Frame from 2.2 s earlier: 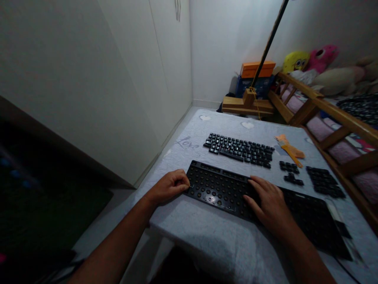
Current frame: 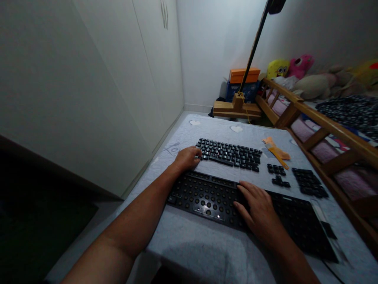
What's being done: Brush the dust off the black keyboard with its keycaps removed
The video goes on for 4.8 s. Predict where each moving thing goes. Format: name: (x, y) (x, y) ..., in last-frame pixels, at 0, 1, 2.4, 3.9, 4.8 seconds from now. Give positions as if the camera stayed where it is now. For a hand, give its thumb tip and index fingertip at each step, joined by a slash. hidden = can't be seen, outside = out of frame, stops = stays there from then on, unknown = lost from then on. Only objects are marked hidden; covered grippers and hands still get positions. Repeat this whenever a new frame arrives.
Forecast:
small black keycap: (200, 156) (198, 158) (179, 202) hidden hidden
left hand: (198, 160)/(200, 157) (196, 158)/(199, 157) (175, 204)/(180, 202) (180, 202)/(180, 203) (180, 201)/(179, 203)

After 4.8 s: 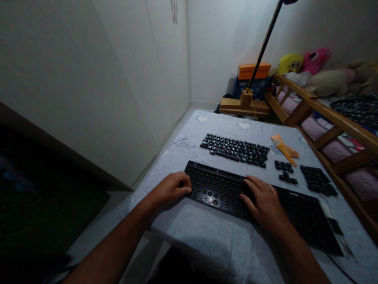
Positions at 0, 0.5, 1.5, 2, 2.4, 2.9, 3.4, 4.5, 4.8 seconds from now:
left hand: (189, 190)/(188, 192) (189, 191)/(188, 192) (189, 191)/(188, 191) (189, 190)/(189, 192) (191, 189)/(190, 192) (192, 189)/(190, 192) (192, 188)/(190, 193) (190, 182)/(189, 188) (187, 175)/(189, 179)

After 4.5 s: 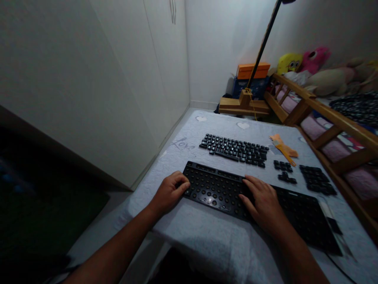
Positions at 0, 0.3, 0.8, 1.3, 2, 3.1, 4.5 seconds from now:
small black keycap: (211, 152) (211, 152) (211, 152) (212, 152) (212, 152) (201, 172) (194, 194)
left hand: (189, 183)/(188, 188) (186, 176)/(188, 179) (207, 155)/(212, 154) (209, 154)/(211, 154) (211, 155)/(212, 154) (198, 176)/(204, 172) (192, 197)/(198, 195)

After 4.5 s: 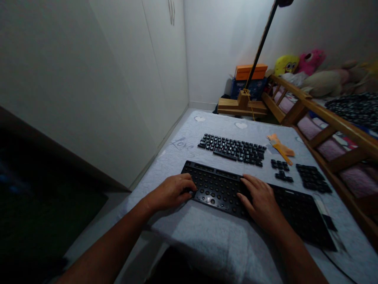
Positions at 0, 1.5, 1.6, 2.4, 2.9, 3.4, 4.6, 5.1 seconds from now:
left hand: (191, 195)/(196, 193) (196, 192)/(195, 196) (196, 192)/(195, 196) (195, 189)/(197, 191) (200, 169)/(205, 170) (219, 154)/(223, 155) (220, 155)/(222, 155) (220, 158)/(221, 156)

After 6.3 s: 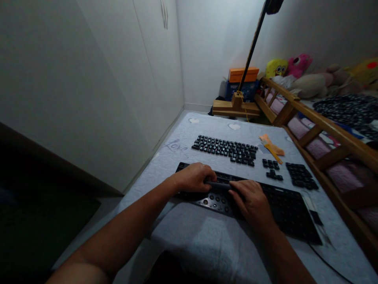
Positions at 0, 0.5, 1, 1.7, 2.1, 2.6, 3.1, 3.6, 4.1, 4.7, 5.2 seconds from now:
black spacebar keycap: (219, 185) (217, 190) (212, 203) (211, 204) (211, 204) (211, 204) (211, 204) (210, 203) (210, 203) (207, 202) (207, 202)
left hand: (208, 187)/(214, 186) (205, 191)/(212, 188) (202, 201)/(206, 199) (200, 204)/(204, 200) (200, 203)/(204, 200) (204, 203)/(207, 200) (204, 200)/(206, 201) (205, 200)/(206, 201) (205, 199)/(205, 202) (193, 194)/(197, 184) (192, 195)/(199, 184)
right hand: (232, 190)/(228, 183) (228, 193)/(225, 189) (229, 195)/(227, 191) (231, 194)/(228, 193) (227, 200)/(223, 199) (220, 206)/(217, 205) (219, 208)/(216, 207) (218, 208)/(215, 207) (218, 206)/(215, 207) (220, 205)/(218, 209) (220, 204)/(218, 210)

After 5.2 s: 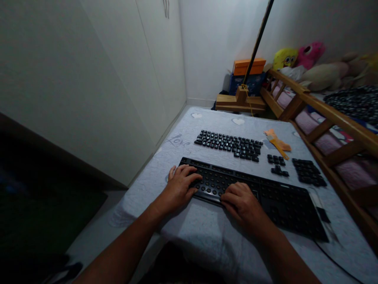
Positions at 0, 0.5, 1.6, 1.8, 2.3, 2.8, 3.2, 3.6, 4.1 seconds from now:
left hand: (194, 189)/(202, 179) (195, 188)/(202, 182) (195, 196)/(200, 194) (195, 198)/(200, 195) (195, 200)/(200, 197) (192, 197)/(199, 194) (194, 200)/(199, 198) (193, 200)/(199, 197) (192, 196)/(198, 191)

